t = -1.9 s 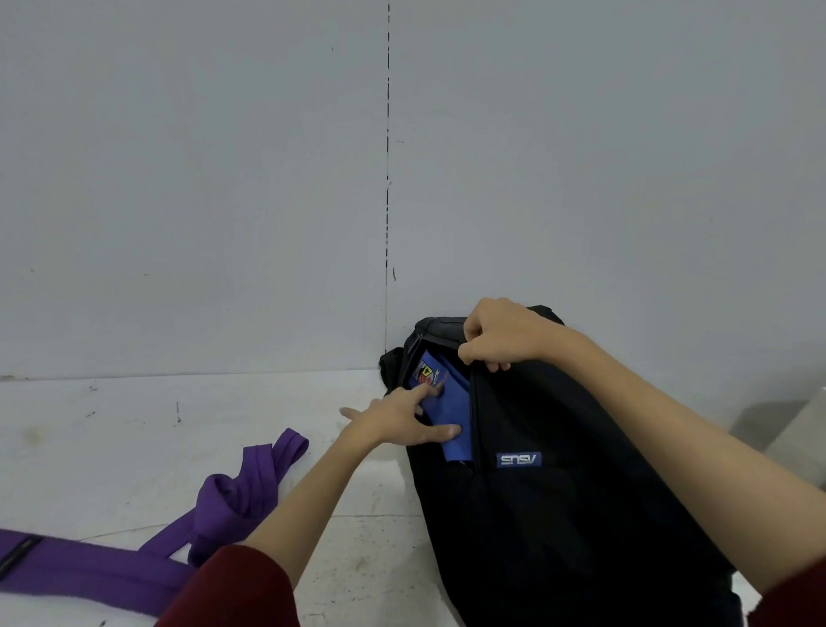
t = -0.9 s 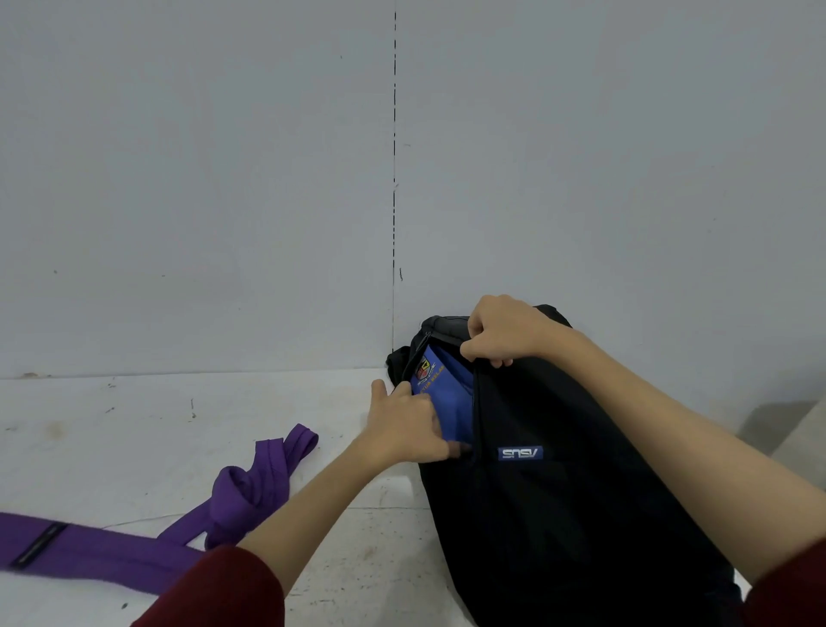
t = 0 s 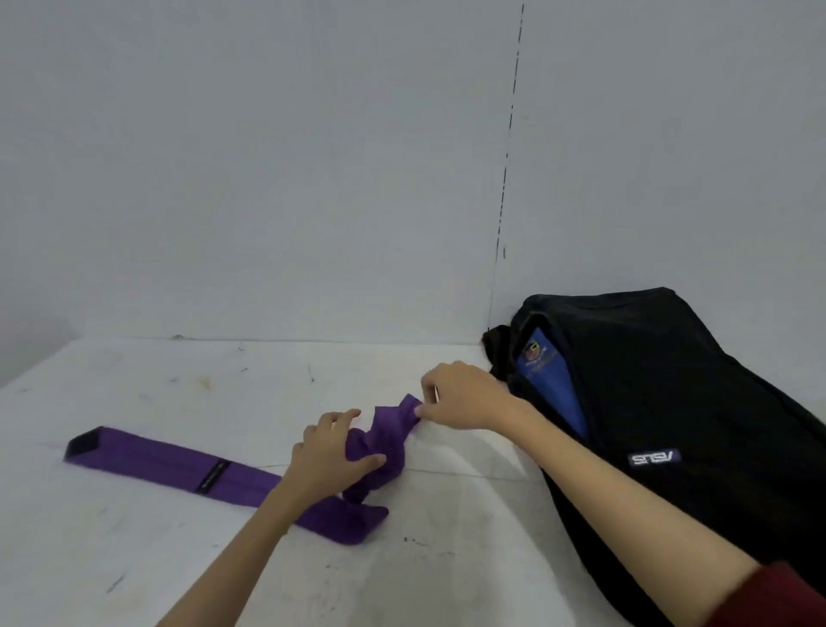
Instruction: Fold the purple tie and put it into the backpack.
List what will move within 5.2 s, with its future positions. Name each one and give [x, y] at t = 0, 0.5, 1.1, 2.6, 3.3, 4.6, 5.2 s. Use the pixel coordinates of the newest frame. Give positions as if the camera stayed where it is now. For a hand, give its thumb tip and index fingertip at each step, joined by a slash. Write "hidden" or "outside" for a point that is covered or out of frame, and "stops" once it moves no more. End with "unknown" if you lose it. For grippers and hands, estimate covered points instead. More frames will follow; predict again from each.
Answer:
purple tie: [368, 465] [270, 432] [200, 242] [88, 82] outside [166, 104] [212, 64]
left hand: [380, 455]/[360, 416] [311, 372]/[308, 369] [292, 299]/[303, 313] [284, 109]/[305, 151] outside outside outside
right hand: [421, 405]/[432, 407] [356, 404]/[362, 416] [436, 170]/[412, 163] [322, 87]/[317, 92] outside [267, 19]/[282, 41] outside

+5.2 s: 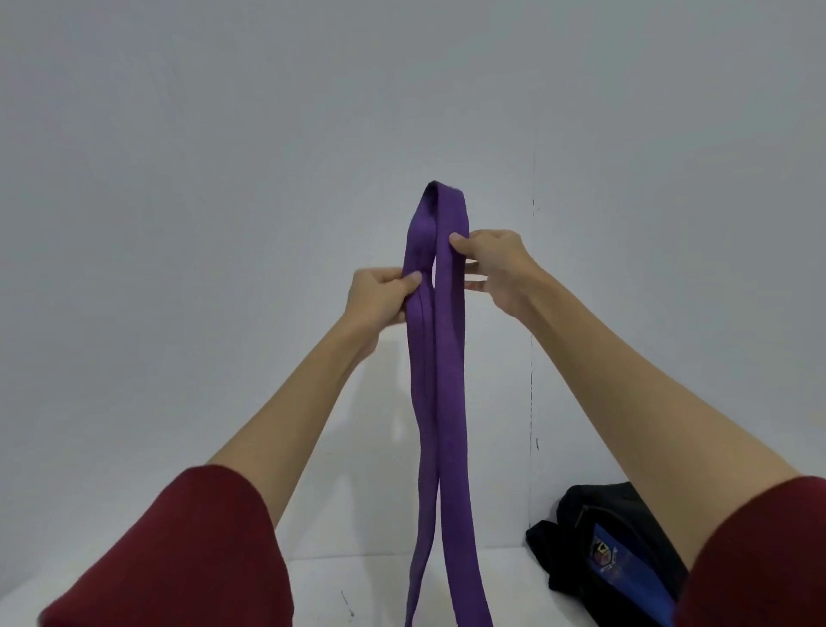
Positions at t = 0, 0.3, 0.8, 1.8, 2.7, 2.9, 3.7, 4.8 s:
purple tie: [439, 349] [436, 360] [436, 378] [440, 415] [452, 439] [442, 452] [433, 449] [419, 447]
left hand: [418, 277]/[426, 281] [426, 273]/[433, 290] [439, 245]/[453, 269] [424, 319]/[450, 320] [465, 333]/[486, 348] [446, 335]/[458, 344] [386, 406]/[381, 432] [401, 517]/[414, 520]
right hand: [446, 240]/[445, 247] [435, 265]/[437, 269] [432, 287]/[431, 289] [449, 315]/[439, 361] [426, 285]/[449, 299] [446, 282]/[449, 328] [406, 372]/[399, 387] [448, 346]/[442, 356]

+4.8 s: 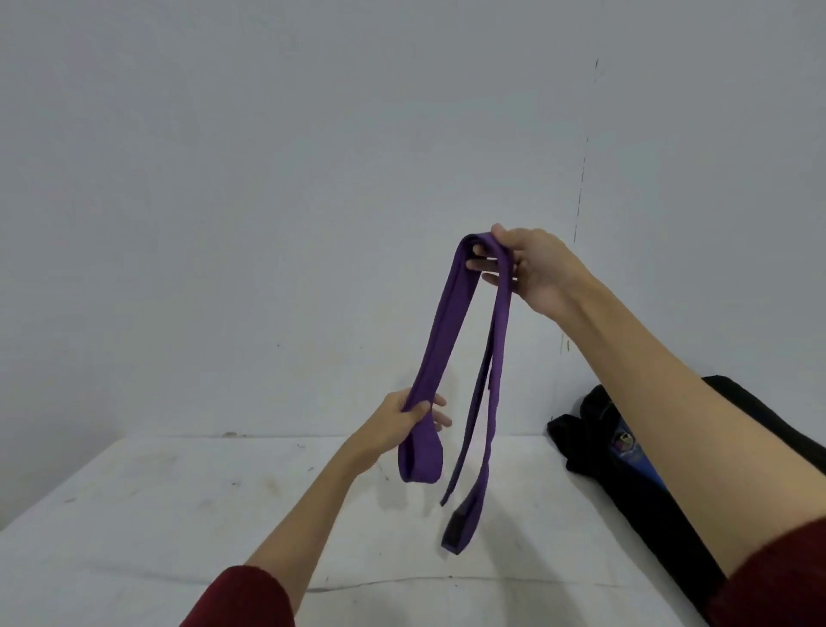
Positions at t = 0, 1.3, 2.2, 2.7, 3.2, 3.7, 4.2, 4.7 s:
purple tie: [452, 336] [481, 382] [513, 409] [515, 413] [480, 409] [478, 426] [472, 412] [433, 459]
left hand: [432, 401]/[444, 403] [475, 321]/[493, 321] [508, 348]/[532, 352] [542, 366]/[548, 372] [503, 357]/[507, 381] [510, 381]/[512, 395] [496, 392]/[500, 395] [467, 377]/[476, 384]
right hand: [487, 231]/[480, 242] [456, 245]/[473, 262] [517, 234]/[525, 234] [521, 225]/[525, 227] [501, 217]/[516, 237] [463, 339]/[454, 359] [455, 317]/[459, 335] [486, 375]/[480, 375]

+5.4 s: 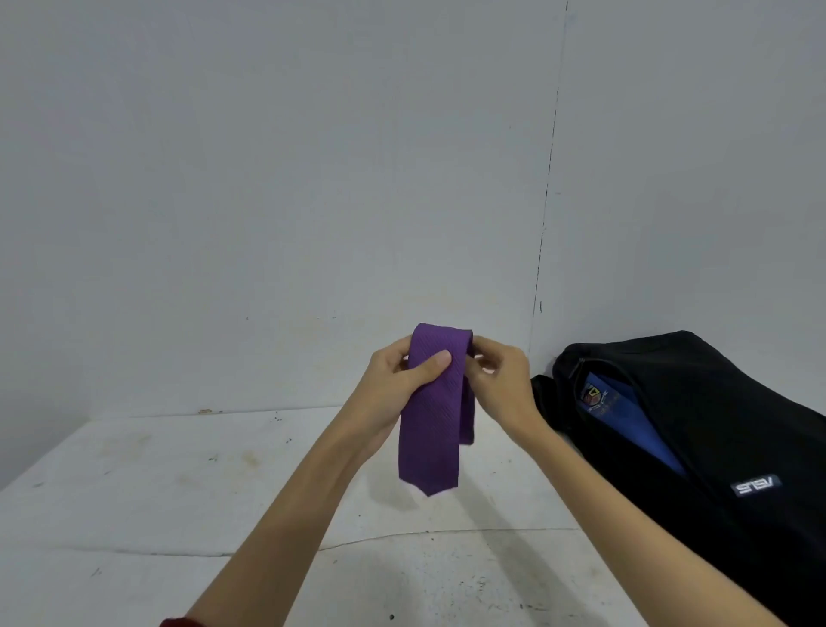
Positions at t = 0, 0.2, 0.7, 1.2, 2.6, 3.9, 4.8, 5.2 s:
purple tie: [435, 407] [432, 406] [455, 400] [523, 397] [634, 405] hidden hidden hidden
black ASUS backpack: [710, 459] [710, 459] [710, 459] [710, 459] outside outside outside outside
left hand: [449, 352]/[456, 343] [449, 343]/[453, 337] [455, 341]/[459, 324] [515, 332]/[503, 319] [626, 386]/[633, 365] [542, 394]/[546, 406] [278, 450]/[260, 472] [288, 470]/[286, 484]
right hand: [456, 350]/[443, 340] [443, 376]/[431, 362] [443, 387]/[447, 380] [518, 408]/[517, 404] [680, 384]/[701, 385] [619, 390]/[623, 399] [282, 488]/[311, 502] [325, 446]/[354, 460]

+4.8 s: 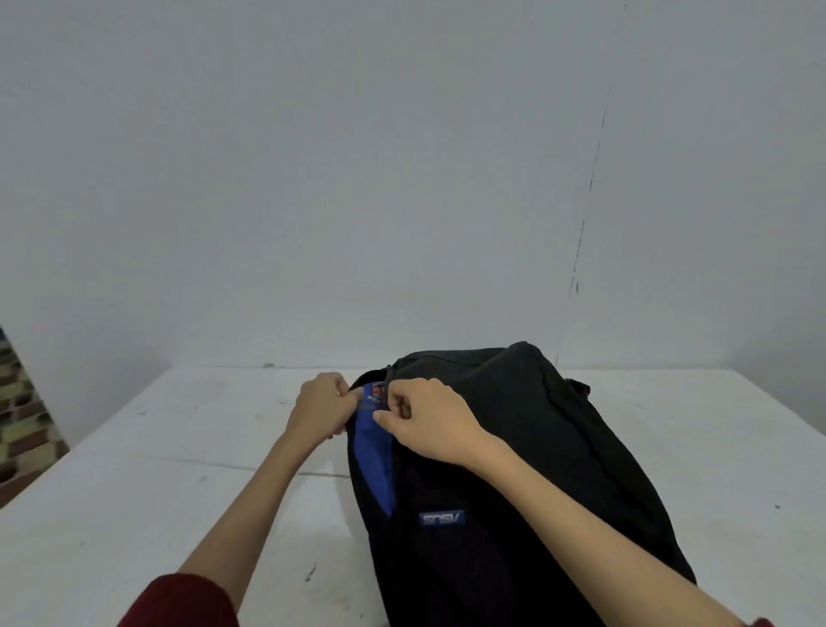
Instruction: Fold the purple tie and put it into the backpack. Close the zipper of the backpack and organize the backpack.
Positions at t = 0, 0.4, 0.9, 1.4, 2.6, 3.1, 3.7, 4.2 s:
black ASUS backpack: [516, 498] [492, 483] [470, 426] [458, 419] [519, 553] [547, 574] outside [593, 364]
left hand: [357, 388]/[344, 402] [363, 405]/[361, 416] [384, 386]/[395, 383] [371, 386]/[369, 389] [423, 596]/[420, 541] outside [416, 591]/[434, 593] [401, 189]/[405, 213]
right hand: [375, 407]/[401, 417] [405, 380]/[427, 393] [410, 365]/[381, 379] [411, 335]/[407, 345] [498, 463]/[486, 420] [687, 622]/[627, 560] [728, 532]/[698, 536] [645, 182]/[622, 191]

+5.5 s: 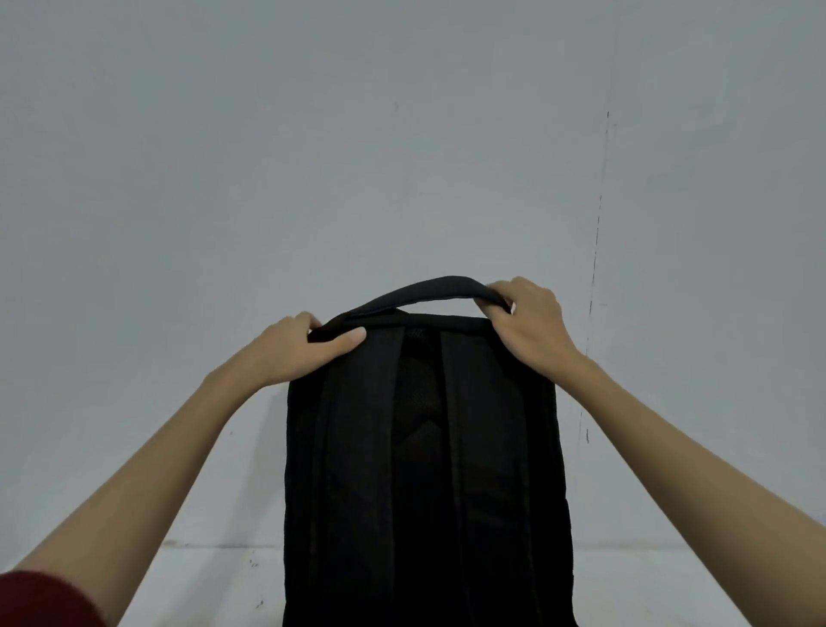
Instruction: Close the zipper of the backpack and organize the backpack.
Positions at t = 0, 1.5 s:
black ASUS backpack: [426, 472] [421, 544]
left hand: [362, 328]/[332, 333] [373, 447]/[356, 435]
right hand: [478, 294]/[474, 300] [477, 424]/[496, 424]

